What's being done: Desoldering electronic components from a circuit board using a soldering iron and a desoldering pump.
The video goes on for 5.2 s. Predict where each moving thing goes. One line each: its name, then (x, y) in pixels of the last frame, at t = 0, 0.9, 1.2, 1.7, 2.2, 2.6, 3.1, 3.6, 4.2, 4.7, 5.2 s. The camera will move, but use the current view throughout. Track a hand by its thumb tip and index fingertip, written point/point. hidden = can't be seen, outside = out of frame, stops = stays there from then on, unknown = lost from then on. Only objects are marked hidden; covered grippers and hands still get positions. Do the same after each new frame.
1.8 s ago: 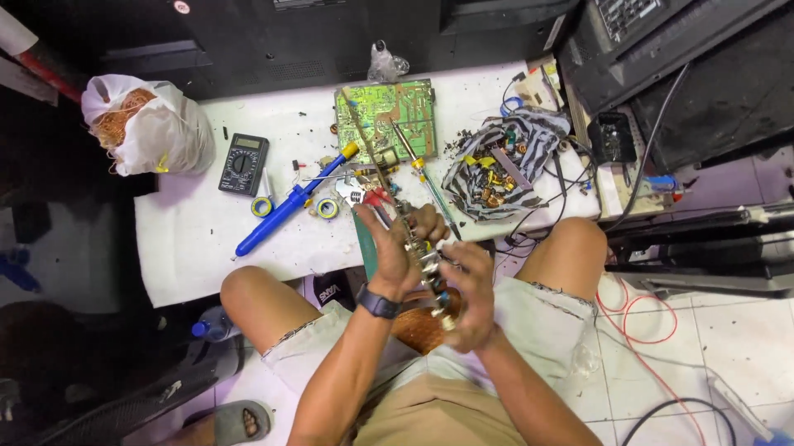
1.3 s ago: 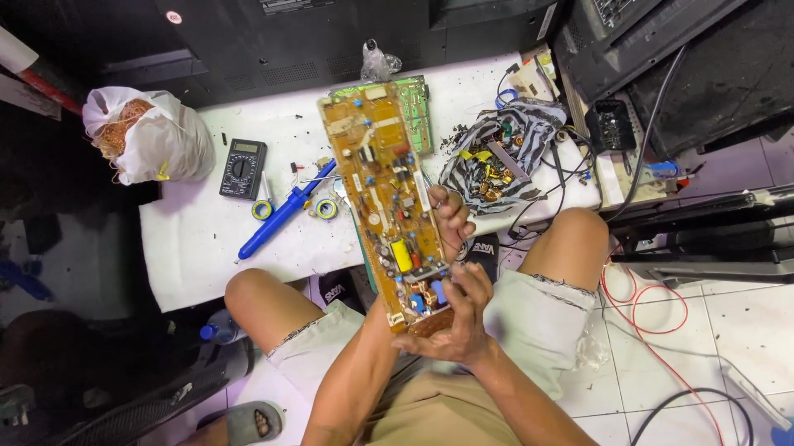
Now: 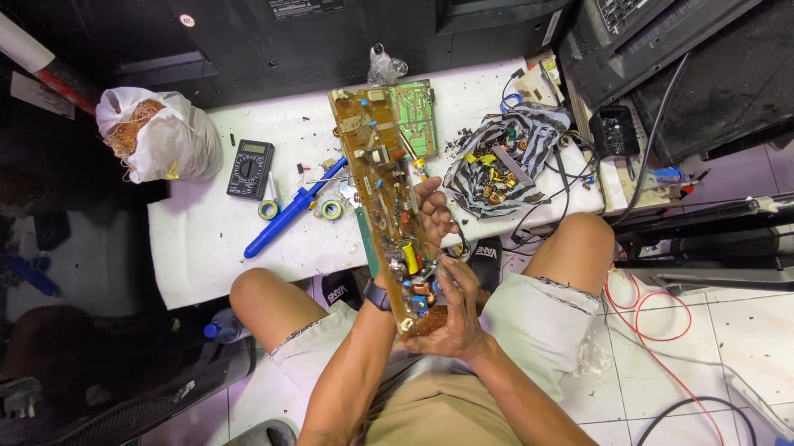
long green and brown circuit board: (388, 208) (378, 213) (395, 233) (397, 230) (363, 215) (356, 225) stops
soldering iron with yellow collar: (419, 165) (419, 165) (419, 165) (419, 165) (419, 165) (419, 168) (462, 165) (517, 175) (424, 261) (418, 268) (413, 270)
left hand: (392, 206)/(436, 178) (369, 208)/(361, 212) (395, 210)/(400, 220) (396, 247)/(417, 206) (373, 249)/(374, 182) (377, 256)/(368, 194) (391, 242)/(392, 221) (384, 244)/(377, 223) (376, 237)/(370, 218) stops
right hand: (393, 351)/(438, 271) (435, 205)/(423, 190) (428, 206)/(427, 192) (429, 208)/(430, 198) (434, 215)/(435, 200) (435, 202)/(441, 189) (487, 215)/(474, 198) (590, 249)/(563, 220) (452, 293)/(453, 284) (443, 302)/(439, 285) (438, 305)/(434, 289)

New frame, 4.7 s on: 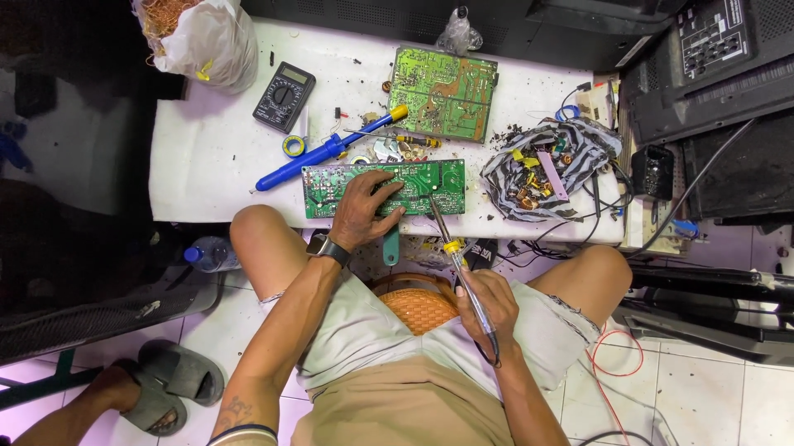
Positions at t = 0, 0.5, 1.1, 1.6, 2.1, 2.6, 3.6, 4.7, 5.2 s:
soldering iron with yellow collar: (454, 249) (448, 249) (438, 241) (441, 239) (440, 237) (442, 239) (455, 233) (446, 240) (450, 238)
left hand: (402, 207)/(403, 185) (405, 208)/(402, 182) (405, 217)/(382, 156) (404, 218)/(382, 157) (405, 218)/(383, 157) (404, 218)/(382, 157) (404, 215)/(384, 157) (407, 215)/(382, 157) (396, 188)/(379, 150)
right hand: (460, 289)/(462, 271) (455, 290)/(456, 274) (450, 285)/(453, 268) (456, 280)/(460, 261) (453, 280)/(458, 262) (454, 281)/(461, 263) (477, 266)/(479, 248) (458, 281)/(465, 258) (461, 279)/(468, 256)

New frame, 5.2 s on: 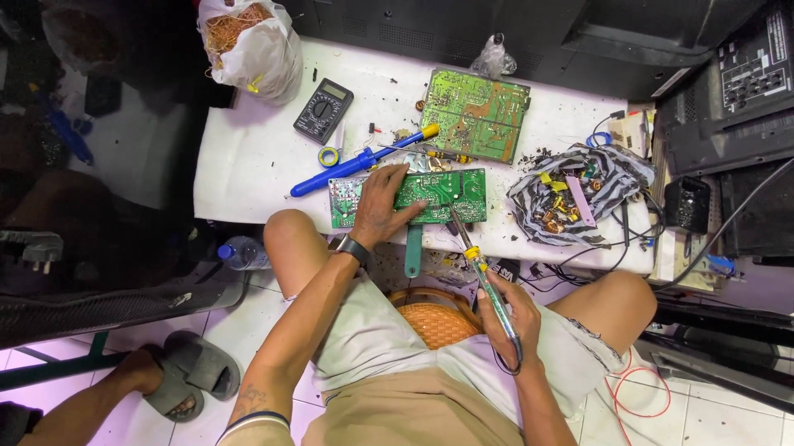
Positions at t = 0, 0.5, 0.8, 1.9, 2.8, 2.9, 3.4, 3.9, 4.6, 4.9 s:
long green and brown circuit board: (408, 198) (409, 198) (409, 198) (408, 197) (411, 220) (413, 220) (412, 213) stops
soldering iron with yellow collar: (473, 254) (472, 255) (472, 254) (472, 253) (531, 268) (528, 264) (492, 282) (483, 276) (548, 261) (539, 272)
blue desoldering pump: (366, 160) (366, 158) (365, 157) (404, 201) (405, 228) (407, 227) (401, 201) (396, 195) (449, 307) (457, 333)
left hand: (423, 202)/(408, 165) (379, 160)/(373, 140) (377, 165)/(364, 148) (430, 232)/(414, 172) (424, 259)/(423, 201) (425, 258)/(423, 200) (422, 224)/(407, 158) (416, 209)/(408, 192) (446, 311)/(443, 299) (462, 378)/(467, 317)
right hand: (480, 295)/(489, 273) (479, 296)/(488, 274) (478, 296)/(485, 272) (478, 293)/(485, 271) (535, 313)/(551, 294) (531, 309)/(549, 290) (494, 327)/(506, 310) (487, 317)/(498, 297) (566, 319)/(564, 293) (556, 334)/(557, 309)

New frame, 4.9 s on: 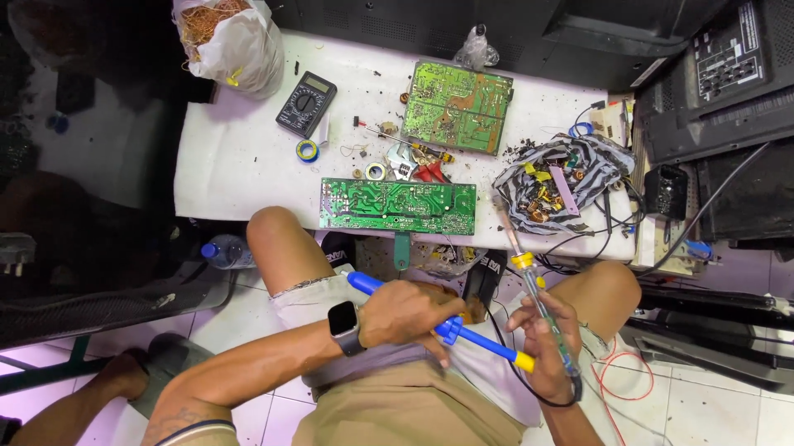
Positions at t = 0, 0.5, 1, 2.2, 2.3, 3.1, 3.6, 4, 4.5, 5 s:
soldering iron with yellow collar: (524, 263) (508, 296) (509, 315) (554, 325) (546, 325) (656, 243) (465, 266) (464, 265) (462, 263) (476, 257)
blue desoldering pump: (444, 326) (444, 337) (454, 344) (456, 385) (461, 387) (465, 300) (390, 164) (404, 183) (396, 188) (399, 191)
left hand: (450, 370)/(454, 309) (457, 389)/(466, 326) (459, 395)/(449, 330) (476, 387)/(466, 360) outside/(473, 367) (484, 330)/(477, 293) (405, 167)/(398, 150) (422, 193)/(406, 175) (414, 197)/(403, 179) (419, 203)/(408, 176)
right hand: (540, 323)/(541, 298) (525, 355)/(523, 329) (550, 377)/(535, 349) (573, 404)/(572, 374) (566, 403)/(569, 376) (664, 311)/(679, 270) (475, 297)/(477, 280) (473, 298)/(477, 281) (467, 298)/(470, 279) (496, 282)/(493, 266)

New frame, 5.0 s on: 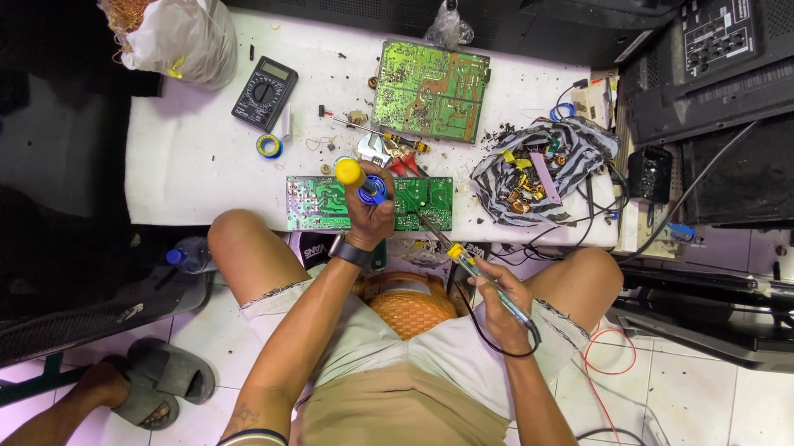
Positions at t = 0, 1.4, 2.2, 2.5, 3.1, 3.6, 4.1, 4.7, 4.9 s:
soldering iron with yellow collar: (457, 253) (443, 261) stops
blue desoldering pump: (370, 188) (312, 203) (348, 149) (349, 149) (343, 140) (347, 162) (329, 115) (224, 71) (219, 61)
left hand: (392, 201)/(380, 171) (296, 217)/(313, 181) (362, 166)/(339, 146) (358, 165)/(339, 148) (352, 162)/(343, 132) (345, 186)/(340, 183) (340, 142)/(334, 142) (251, 57)/(251, 70) (245, 45)/(243, 56)
right hand: (478, 279)/(475, 262) (451, 298)/(455, 277) stops

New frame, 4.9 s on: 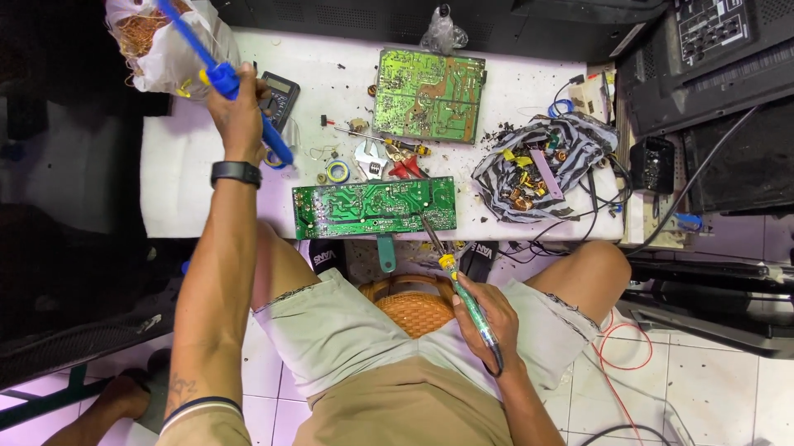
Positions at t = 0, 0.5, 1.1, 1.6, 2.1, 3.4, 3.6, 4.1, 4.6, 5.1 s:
soldering iron with yellow collar: (448, 261) (447, 262) (447, 264) (447, 264) (447, 263) (444, 264) (447, 264) (454, 211) (432, 220) (465, 200)
blue desoldering pump: (225, 79) (367, 139) (396, 166) (381, 146) (371, 135) (312, 90) (361, 151) (401, 280) (406, 283) (386, 265)
thin piece of solder wire: hidden hidden hidden hidden hidden (347, 36) (375, 120) (424, 262) (432, 277) (430, 264)
left hand: (248, 63)/(246, 73) (372, 154)/(378, 145) (396, 180)/(393, 167) (392, 171)/(381, 176) (401, 147)/(391, 156) (360, 101)/(352, 101) (381, 174)/(374, 164) (388, 287)/(407, 264) (393, 284)/(422, 256) (368, 268)/(404, 224)
right hand: (456, 300)/(459, 276) (454, 300)/(459, 277) (454, 299)/(455, 278) (456, 300)/(454, 277) (456, 301)/(453, 279) (451, 301)/(453, 277) (453, 301)/(453, 279) (456, 256)/(454, 237) (435, 286)/(447, 242) (458, 270)/(472, 227)

